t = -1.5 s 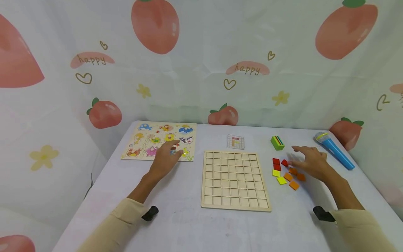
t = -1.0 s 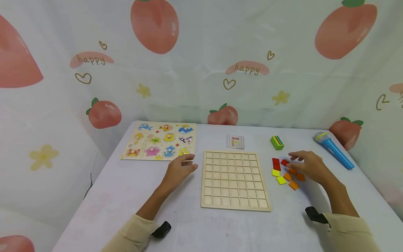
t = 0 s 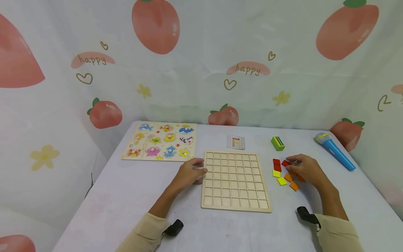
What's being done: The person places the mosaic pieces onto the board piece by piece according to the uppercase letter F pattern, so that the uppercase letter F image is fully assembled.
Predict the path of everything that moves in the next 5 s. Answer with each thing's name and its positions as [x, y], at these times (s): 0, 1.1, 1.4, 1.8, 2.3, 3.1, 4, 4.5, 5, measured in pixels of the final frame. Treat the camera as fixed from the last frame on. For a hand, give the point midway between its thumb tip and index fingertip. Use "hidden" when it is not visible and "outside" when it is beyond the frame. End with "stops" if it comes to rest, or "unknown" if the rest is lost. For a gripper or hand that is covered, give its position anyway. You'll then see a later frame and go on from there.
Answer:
red square mosaic tile: [285, 163] [284, 161] [281, 160] [273, 161] [262, 161] [247, 160] [230, 159] [226, 161] [224, 161]
right hand: [286, 166] [286, 164] [280, 162] [272, 163] [261, 163] [246, 161] [229, 160] [224, 161] [223, 162]

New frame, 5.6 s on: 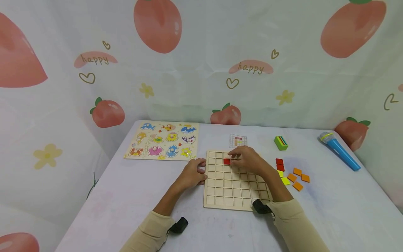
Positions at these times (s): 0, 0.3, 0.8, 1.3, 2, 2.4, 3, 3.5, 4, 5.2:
red square mosaic tile: [280, 161] [280, 161] [280, 161] [280, 161] [280, 161] [280, 161] [280, 161] [280, 162] [279, 160] [260, 158]
right hand: [228, 161] [233, 160] [242, 158] [252, 156] [266, 156] [275, 156] [283, 160] [280, 163] [280, 162] [259, 159]

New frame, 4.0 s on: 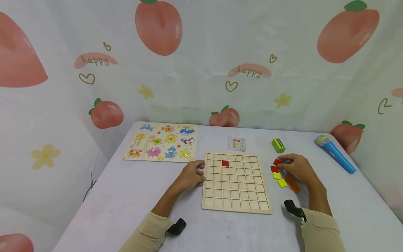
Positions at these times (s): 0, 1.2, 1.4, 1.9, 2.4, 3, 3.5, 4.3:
red square mosaic tile: [277, 162] [258, 160] [255, 160] [247, 160] [240, 161] [234, 164] stops
right hand: [277, 164] [257, 161] [255, 160] [246, 161] [239, 162] [234, 164] stops

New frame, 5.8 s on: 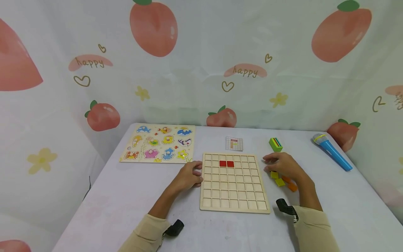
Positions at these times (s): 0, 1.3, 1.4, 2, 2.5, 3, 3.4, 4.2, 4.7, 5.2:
red square mosaic tile: hidden [272, 166] [273, 166] [269, 163] [262, 161] [254, 160] [248, 160] [240, 164] stops
right hand: [262, 165] [272, 167] [272, 168] [269, 166] [260, 163] [252, 161] [246, 161] [238, 165] stops

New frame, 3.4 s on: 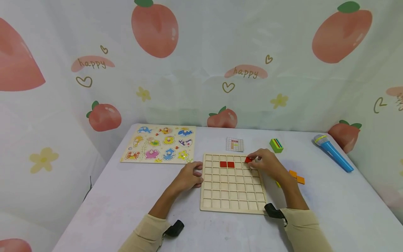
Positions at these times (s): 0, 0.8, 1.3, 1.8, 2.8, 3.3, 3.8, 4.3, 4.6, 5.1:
red square mosaic tile: [248, 160] [240, 164] stops
right hand: [246, 161] [239, 165] [238, 164] [238, 164] [248, 162] [262, 163] [277, 166] [287, 170] [292, 172] [291, 172]

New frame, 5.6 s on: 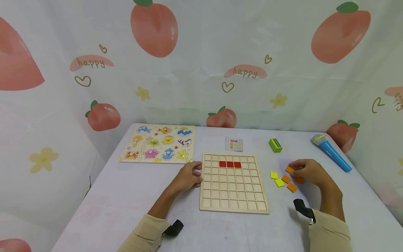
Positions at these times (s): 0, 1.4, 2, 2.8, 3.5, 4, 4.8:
orange square mosaic tile: [290, 170] [269, 164] [259, 163] [247, 164] [238, 166] [230, 169] [224, 170]
right hand: [290, 172] [268, 165] [258, 165] [245, 166] [237, 168] [228, 170] [222, 171]

